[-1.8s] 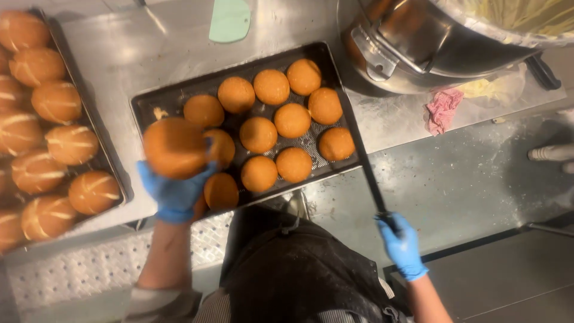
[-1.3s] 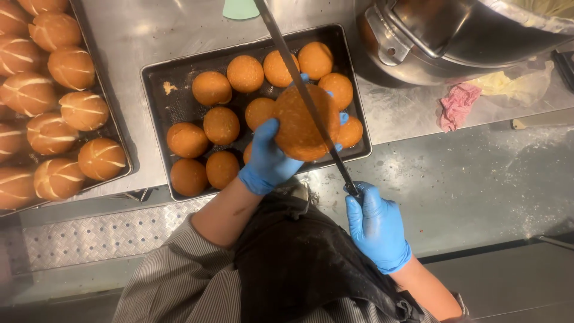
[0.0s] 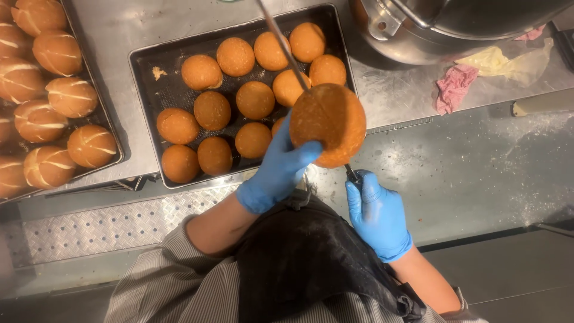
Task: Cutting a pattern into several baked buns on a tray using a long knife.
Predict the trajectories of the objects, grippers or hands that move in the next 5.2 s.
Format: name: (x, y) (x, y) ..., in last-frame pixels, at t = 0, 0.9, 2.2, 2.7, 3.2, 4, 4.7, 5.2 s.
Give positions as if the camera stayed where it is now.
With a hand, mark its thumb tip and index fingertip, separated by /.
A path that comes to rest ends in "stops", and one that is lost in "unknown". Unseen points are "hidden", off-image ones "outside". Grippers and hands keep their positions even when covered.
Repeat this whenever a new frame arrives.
long serrated knife: (305, 88) (307, 104) (277, 98) (320, 100) (308, 96) (283, 81) (216, 64) (239, 38)
round baked bun: (327, 126) (306, 124) (307, 138) (295, 126) (301, 121) (295, 116) (233, 90) (176, 52)
left hand: (313, 142)/(323, 119) (274, 119)/(306, 92) (234, 121)/(307, 92) (261, 112)/(294, 87) (274, 122)/(311, 87) (249, 107)/(284, 73) (195, 97)/(204, 72) (152, 41)/(152, 36)
right hand: (349, 184)/(354, 176) (354, 205)/(360, 197) (345, 196)/(351, 188) (353, 207)/(354, 198) (342, 202)/(345, 197) (335, 202)/(340, 196) (266, 162)/(267, 168) (268, 132)/(278, 128)

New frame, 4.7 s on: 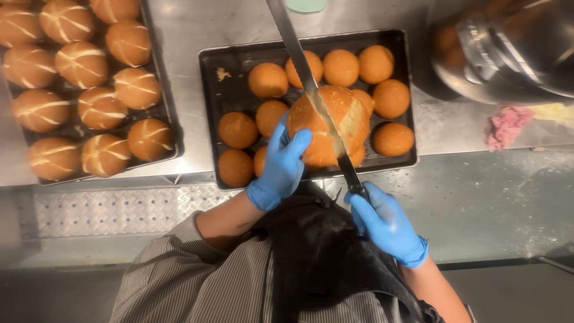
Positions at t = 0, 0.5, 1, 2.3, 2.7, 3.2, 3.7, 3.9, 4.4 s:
long serrated knife: (314, 97) (335, 71) (344, 85) (361, 119) (353, 148) (327, 137) (348, 137) (344, 146) (377, 158)
round baked bun: (327, 126) (239, 57) (202, 75) stops
round baked bun: (268, 81) (268, 81) (268, 81) (352, 140) (352, 168) (362, 186) (387, 198) (387, 206) (346, 185)
left hand: (305, 135)/(308, 107) (223, 46)/(222, 40) (255, 71)/(252, 53) (325, 149)/(356, 106) (327, 180)/(361, 153) (335, 204)/(361, 174) (383, 229)/(369, 175) (376, 243)/(368, 185) (301, 183)/(350, 162)
right hand: (352, 201)/(349, 206) (356, 172)/(364, 168) (353, 170)/(361, 168) (387, 233)/(387, 224) (396, 260)/(398, 254) (389, 252)/(392, 247) (399, 244)/(400, 242) (407, 256)/(402, 255) (422, 262)/(423, 256)

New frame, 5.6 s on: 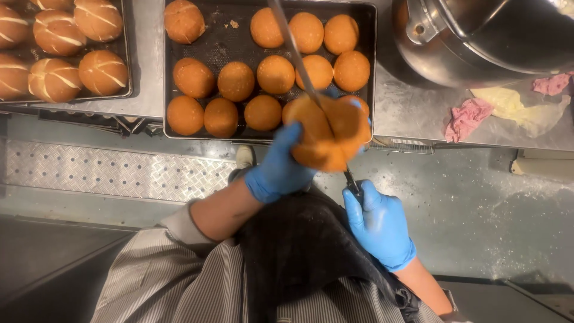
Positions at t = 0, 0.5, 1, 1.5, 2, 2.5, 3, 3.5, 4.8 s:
long serrated knife: (309, 90) (288, 83) (298, 111) (316, 91) (319, 77) (292, 54) (265, 3) (336, 15) (331, 48)
round baked bun: (327, 133) (314, 126) (286, 105) (302, 108) (325, 128) (302, 92) (272, 26) (254, 25) (231, 16)
round baked bun: (267, 28) (267, 28) (267, 28) (267, 28) (267, 28) (267, 28) (267, 28) (267, 28) (298, 26)
left hand: (293, 126)/(330, 110) (266, 118)/(317, 84) (246, 92)/(290, 65) (269, 111)/(298, 67) (289, 127)/(316, 97) (263, 77)/(301, 57) (255, 33)/(262, 11) (250, 15)/(256, 3) (254, 8)/outside
right hand: (345, 194)/(353, 193) (344, 201)/(351, 198) (367, 202)/(377, 195) (349, 203)/(351, 194) (342, 192)/(347, 187) (324, 168)/(329, 167) (294, 106)/(300, 106) (327, 94)/(324, 102) (341, 167)/(346, 152)

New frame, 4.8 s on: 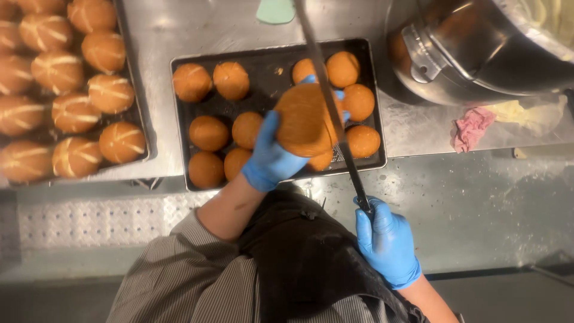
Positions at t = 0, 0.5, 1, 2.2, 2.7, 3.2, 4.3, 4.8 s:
long serrated knife: (330, 108) (337, 123) (325, 134) (346, 128) (348, 115) (327, 109) (306, 92) (292, 82)
round baked bun: (307, 119) (338, 146) (335, 154) (340, 150) (360, 165) (348, 143) (286, 103) (290, 89)
left hand: (266, 108)/(315, 83) (318, 157)/(347, 112) (316, 163)/(343, 132) (324, 156)/(343, 124) (344, 159)/(366, 136) (319, 142)/(350, 125) (243, 87)/(279, 61) (249, 64)/(289, 61)
right hand: (358, 213)/(360, 198) (370, 224)/(372, 216) (369, 227)/(372, 221) (385, 226)/(387, 219) (375, 213)/(382, 211) (373, 211)/(378, 206) (333, 198)/(332, 190) (311, 180)/(316, 176)

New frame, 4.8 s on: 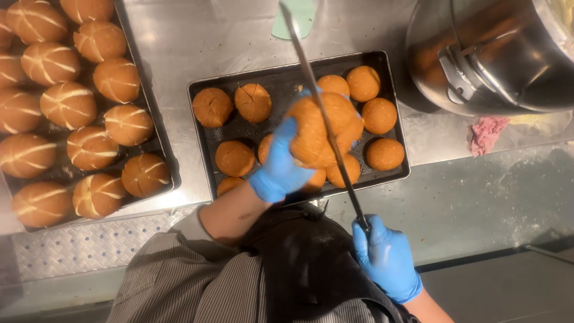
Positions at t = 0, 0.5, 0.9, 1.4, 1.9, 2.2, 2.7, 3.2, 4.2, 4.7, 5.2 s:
long serrated knife: (326, 124) (319, 89) (320, 98) (358, 138) (404, 139) (409, 149) (397, 146) (351, 170) (364, 174) (362, 170) (384, 177)
round baked bun: (323, 129) (334, 130) (318, 109) (301, 87) (273, 92) stops
round baked bun: (333, 87) (333, 87) (333, 87) (333, 87) (333, 87) (331, 86) (327, 105) (397, 214) (414, 239) (415, 242) (365, 214)
left hand: (291, 120)/(328, 107) (296, 110)/(335, 93) (284, 103)/(315, 82) (288, 76)/(295, 71) (332, 66)/(331, 54) (333, 97)/(327, 66) (284, 102)/(314, 74) (331, 187)/(402, 166) (392, 246)/(399, 186) (409, 275)/(385, 198) (329, 203)/(364, 175)
right hand: (355, 227)/(360, 224) (340, 198)/(347, 197) (340, 198)/(349, 196) (372, 204)/(382, 202) (408, 223)/(415, 225) (411, 225)/(416, 227) (415, 242)/(418, 237) (415, 267)/(419, 259) (410, 266)/(415, 263) (408, 265)/(410, 263) (415, 271)/(417, 265)

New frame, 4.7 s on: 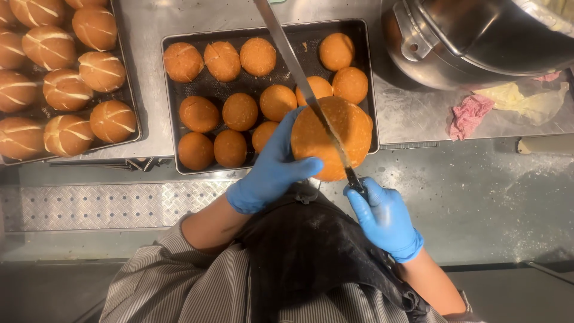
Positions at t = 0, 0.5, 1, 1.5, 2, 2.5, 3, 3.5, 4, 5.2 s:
long serrated knife: (309, 97) (325, 98) (310, 94) (294, 117) (296, 104) (335, 98) (314, 97) (300, 98) (303, 75) (395, 69)
round baked bun: (331, 137) (287, 116) (290, 112) (271, 97) (289, 114) (235, 89) (263, 92) (269, 94) (291, 91) (310, 31)
left hand: (317, 164)/(317, 110) (258, 103)/(302, 90) (268, 109)/(317, 81) (242, 86)/(293, 71) (264, 103)/(314, 80) (207, 83)/(266, 53) (245, 90)/(286, 66) (247, 87)/(292, 74) (271, 84)/(314, 72) (310, 24)/(310, 14)
right hand: (350, 195)/(353, 196) (350, 194)/(353, 188) (338, 189)/(343, 187) (337, 207)/(344, 203) (341, 205)/(347, 204) (358, 206)/(355, 202) (339, 201)/(338, 195) (327, 206)/(330, 202) (326, 188)/(330, 182) (385, 159)/(386, 160)

